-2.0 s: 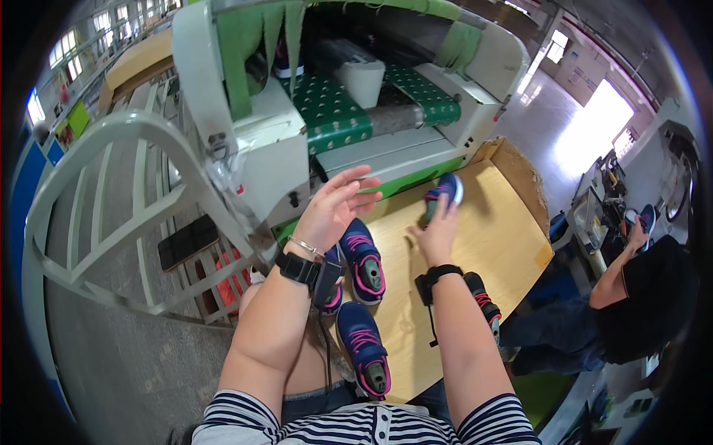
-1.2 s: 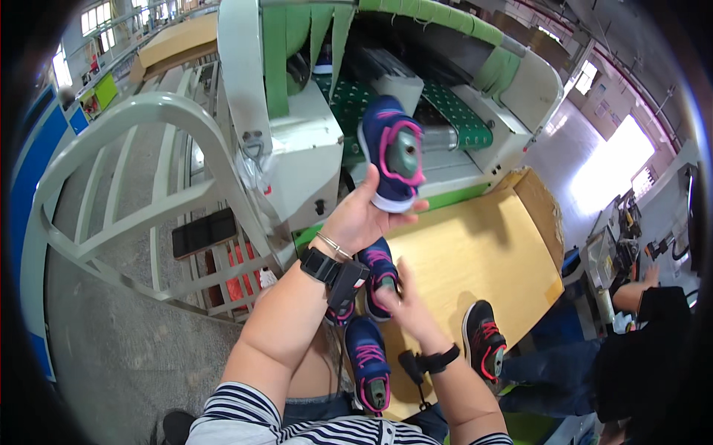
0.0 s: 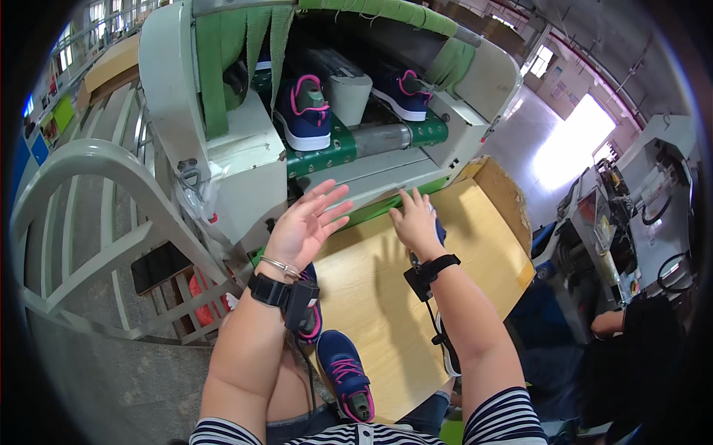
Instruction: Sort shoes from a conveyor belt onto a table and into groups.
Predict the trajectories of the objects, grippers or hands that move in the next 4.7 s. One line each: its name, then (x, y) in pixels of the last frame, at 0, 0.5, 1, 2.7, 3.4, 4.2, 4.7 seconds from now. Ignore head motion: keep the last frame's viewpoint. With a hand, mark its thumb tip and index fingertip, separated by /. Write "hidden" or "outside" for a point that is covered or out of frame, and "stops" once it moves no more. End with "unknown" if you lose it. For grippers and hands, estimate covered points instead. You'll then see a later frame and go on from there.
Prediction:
navy sneaker with pink trim: (435, 231) (378, 249) (374, 287) (314, 65) stops
navy sneaker with pink trim: hidden hidden hidden (440, 250) (440, 250) (452, 236) (360, 263)
left hand: (319, 196)/(333, 182) (323, 200)/(337, 187) (369, 246)/(375, 255) (315, 191)/(335, 190) (310, 202)/(322, 199) unknown
right hand: (391, 212)/(401, 189) (371, 273)/(393, 224) (404, 283)/(401, 243) (333, 379)/(331, 342) (366, 232)/(381, 211) (417, 261)/(451, 232) (358, 287)/(381, 257)

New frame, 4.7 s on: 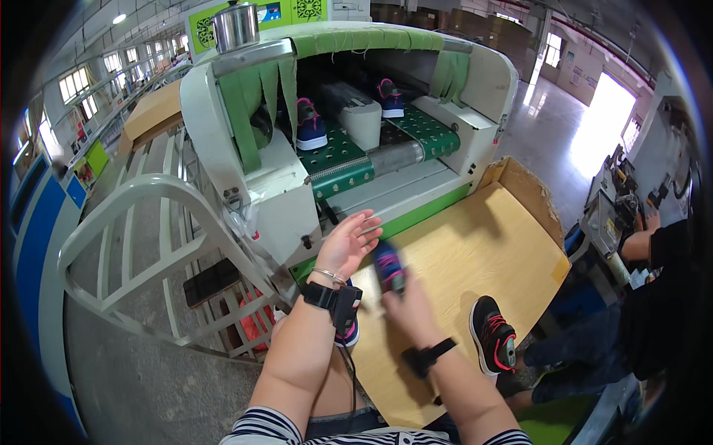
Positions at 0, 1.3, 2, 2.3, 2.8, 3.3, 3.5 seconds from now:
navy sneaker with pink trim: (390, 269) (368, 276) stops
left hand: (360, 217)/(370, 214) (375, 294)/(378, 273) (374, 294)/(377, 273) unknown
right hand: (392, 294)/(413, 265) (362, 313)/(381, 280) stops

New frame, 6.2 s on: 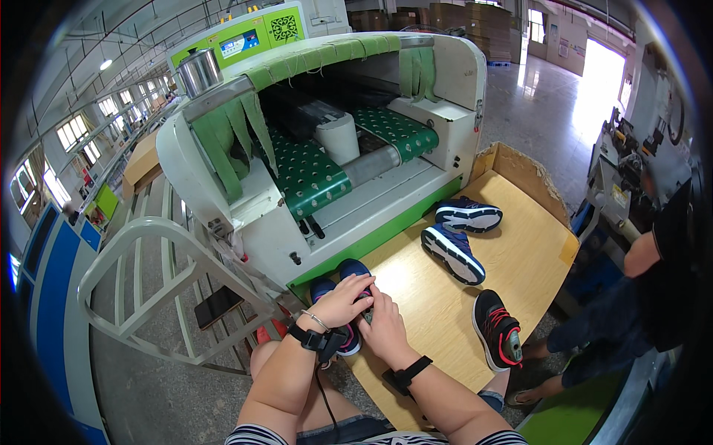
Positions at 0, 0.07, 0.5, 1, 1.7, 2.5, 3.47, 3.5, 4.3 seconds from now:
navy sneaker with pink trim: (468, 215) (468, 215) (468, 215) (468, 215) (468, 215) (468, 215) (416, 266) (417, 269) (316, 198)
navy sneaker with pink trim: (452, 254) (452, 254) (452, 254) (452, 254) (452, 254) (396, 277) (370, 251) (370, 251) (388, 273)
right hand: (361, 319)/(375, 286) (361, 319)/(375, 286) (360, 319)/(374, 286) (360, 319)/(377, 287) (411, 272)/(435, 240) (405, 270)/(409, 263) (438, 252)/(438, 219) (437, 251)/(431, 220) (392, 299)/(419, 270)

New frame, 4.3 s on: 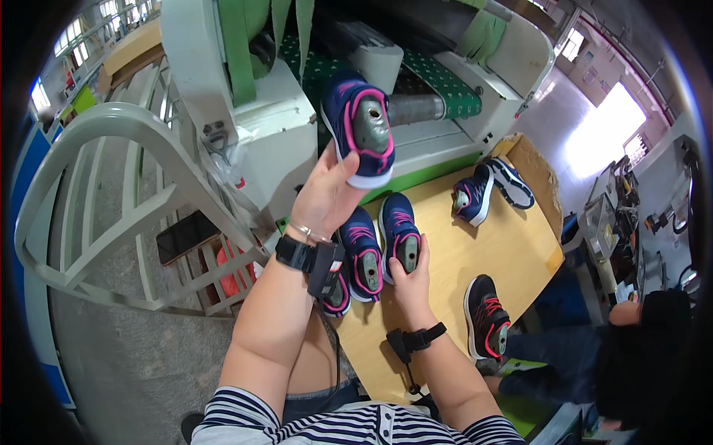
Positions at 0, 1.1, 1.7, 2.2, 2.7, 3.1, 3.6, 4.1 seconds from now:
navy sneaker with pink trim: (359, 128) (306, 49) stops
navy sneaker with pink trim: (400, 234) (428, 63) (422, 56) stops
navy sneaker with pink trim: (474, 195) (474, 195) (445, 224) (397, 254) stops
navy sneaker with pink trim: hidden hidden hidden (581, 235) (581, 235) (444, 208) (451, 239) (440, 235)
left hand: (349, 149)/(365, 127) (347, 151)/(370, 141) (357, 168)/(374, 157) (353, 173)/(372, 164) (356, 173)/(372, 166) (353, 174)/(369, 167) (366, 180)/(381, 172) (388, 177)/(400, 172)
right hand: (390, 260)/(424, 236) (452, 85)/(468, 63) (441, 240)/(461, 221) (400, 286)/(417, 265) (415, 240)/(421, 215) (405, 222)/(426, 201) (435, 260)/(449, 235) (517, 204)/(544, 190)

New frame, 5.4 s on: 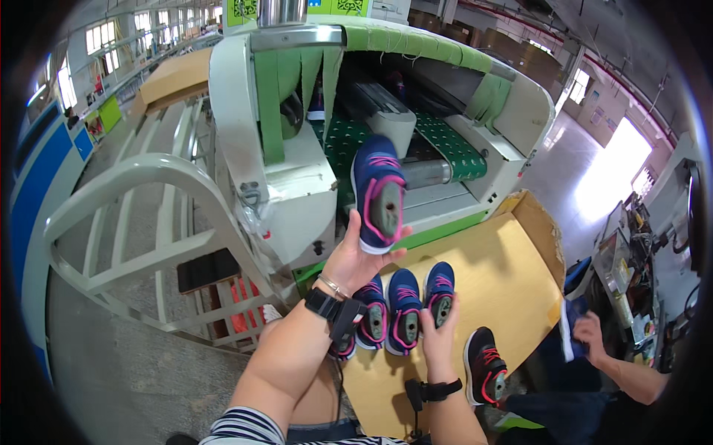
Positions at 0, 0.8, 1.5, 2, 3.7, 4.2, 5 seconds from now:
navy sneaker with pink trim: (379, 191) (370, 161) (346, 136) stops
navy sneaker with pink trim: (440, 293) (440, 292) (427, 122) (420, 120) (420, 120) (420, 120) hidden
navy sneaker with pink trim: hidden (472, 254) (472, 254) (470, 260) (440, 314) (440, 314) (455, 297)
navy sneaker with pink trim: hidden hidden hidden hidden (475, 258) (479, 253) (362, 181)
left hand: (350, 208)/(393, 206) (347, 191)/(384, 189) (372, 228)/(387, 224) (377, 232)/(390, 230) (376, 239)/(387, 237) (402, 245)/(427, 271) (355, 199)/(389, 198)
right hand: (423, 313)/(457, 295) (431, 314)/(451, 295) (466, 156)/(474, 139) (488, 267)/(506, 272) (486, 274)/(502, 248) (482, 285)/(505, 264) (472, 309)/(480, 291)

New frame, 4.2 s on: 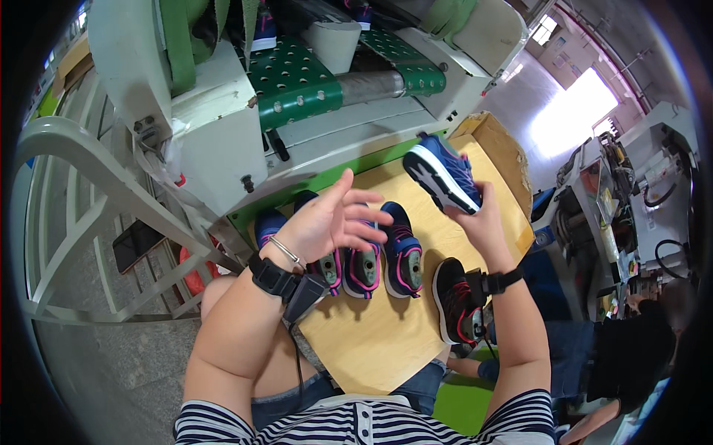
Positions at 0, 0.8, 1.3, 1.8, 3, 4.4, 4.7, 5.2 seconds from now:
navy sneaker with pink trim: (361, 258) (361, 258) (361, 258) (361, 258) (361, 258) (360, 250) (401, 222) (387, 41)
navy sneaker with pink trim: (401, 250) (417, 227) (398, 44) (381, 31) (381, 31) (381, 31) (381, 31) hidden
navy sneaker with pink trim: (443, 175) (286, 92) (246, 12) stops
navy sneaker with pink trim: hidden hidden hidden (537, 243) (537, 243) (338, 124) (308, 90) (295, 81)
black sneaker with red laces: (457, 301) (457, 301) (457, 301) (457, 301) outside hidden outside hidden
left hand: (347, 170)/(381, 199) (285, 121)/(327, 116) (303, 141)/(343, 135) (303, 148)/(337, 141) (313, 172)/(337, 165) (301, 147)/(357, 150) (298, 131)/(316, 115) (296, 140)/(322, 119)
right hand: (448, 213)/(472, 189) (439, 240)/(445, 219) (401, 90)/(410, 55) (424, 351)/(424, 346) outside (353, 282)/(383, 245) (426, 247)/(438, 219) (397, 83)/(412, 52)

